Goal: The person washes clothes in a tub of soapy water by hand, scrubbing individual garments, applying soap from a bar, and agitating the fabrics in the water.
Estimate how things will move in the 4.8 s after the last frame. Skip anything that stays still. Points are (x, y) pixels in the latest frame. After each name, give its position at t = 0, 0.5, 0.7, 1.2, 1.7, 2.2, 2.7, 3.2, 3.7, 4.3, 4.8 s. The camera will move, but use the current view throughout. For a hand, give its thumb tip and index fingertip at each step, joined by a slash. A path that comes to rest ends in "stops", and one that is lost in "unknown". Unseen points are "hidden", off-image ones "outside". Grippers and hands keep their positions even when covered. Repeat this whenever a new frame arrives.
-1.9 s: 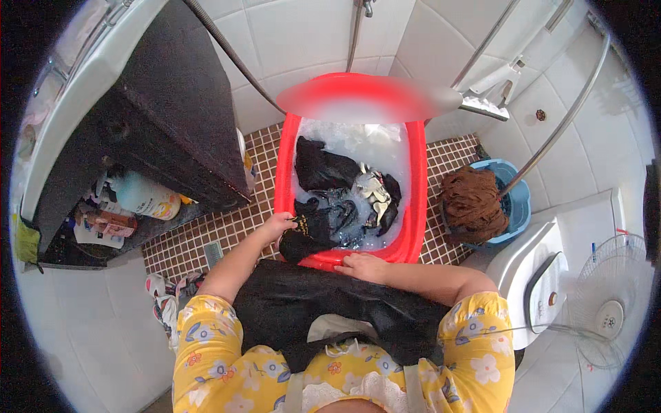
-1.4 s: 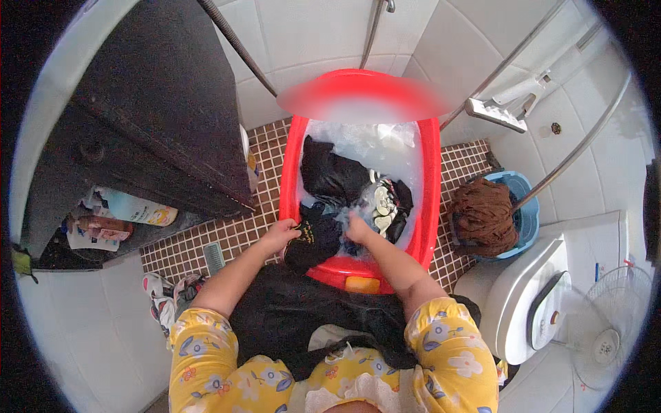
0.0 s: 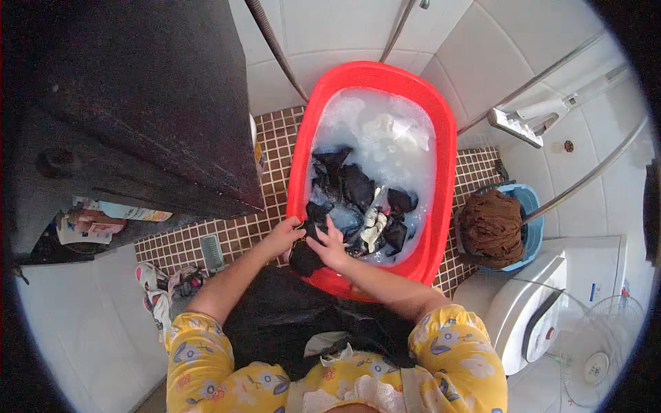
black shirt with yellow lettering: (313, 243) (313, 242) (345, 239) (335, 251) (347, 248) (350, 248) (358, 243) (346, 241) (358, 245) (347, 236) (388, 243)
left hand: (306, 231)/(305, 230) (305, 236)/(301, 231) (328, 262)/(315, 227) (315, 264)/(315, 244) (328, 246)/(323, 234) (347, 259)/(344, 244) (342, 232)/(332, 224) (339, 251)/(332, 238) (337, 253)/(341, 233) (326, 224)/(323, 222) (389, 230)/(395, 222)
right hand: (310, 239)/(318, 221) (333, 214)/(339, 217) (364, 226)/(367, 224) (316, 244)/(316, 222) (345, 233)/(355, 236) (349, 256)/(356, 246) (373, 248)/(379, 237) (350, 249)/(357, 246) (373, 243)/(367, 238) (352, 243)/(352, 229) (409, 248)/(417, 201)

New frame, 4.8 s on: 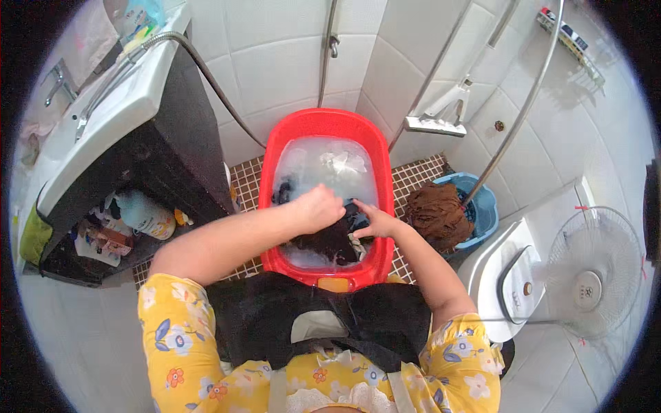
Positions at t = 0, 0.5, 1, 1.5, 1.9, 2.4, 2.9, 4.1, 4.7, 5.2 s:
black shirt with yellow lettering: (333, 234) (341, 214) (326, 202) (331, 191) (343, 190) (342, 206) (366, 198) (331, 213) (334, 216) (346, 205)
left hand: (324, 217)/(328, 211) (351, 181)/(354, 176) (343, 160)/(367, 141) (337, 246)/(308, 211) (322, 229)/(313, 212) (298, 250)/(294, 243) (300, 255)/(293, 249) (275, 173)/(278, 172) (328, 165)/(329, 164) (328, 150)/(331, 144)
right hand: (355, 239)/(356, 204) (351, 235)/(365, 173) (329, 198)/(330, 177) (350, 158)/(351, 148) (374, 150)/(364, 148) (373, 153)/(366, 160) (384, 153)/(385, 156) (400, 185)/(396, 171) (386, 203)/(396, 198) (331, 245)/(359, 217)

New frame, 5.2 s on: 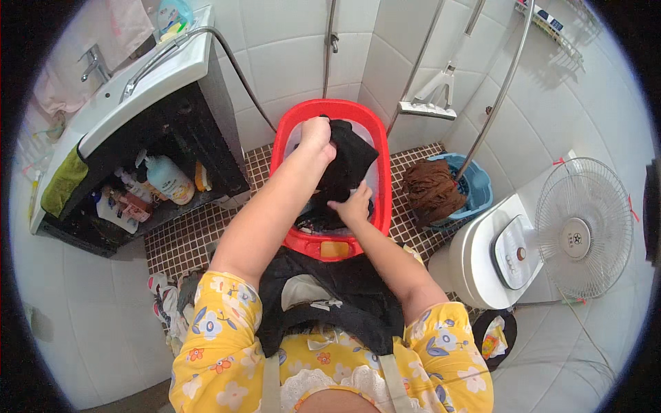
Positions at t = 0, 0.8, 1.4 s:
black shirt with yellow lettering: (343, 165) (343, 184) (343, 179)
left hand: (327, 120)/(330, 115) (319, 184)/(293, 162) (337, 179)/(333, 169)
right hand: (332, 207)/(356, 183) (360, 149)/(351, 134) (356, 141)/(349, 133)

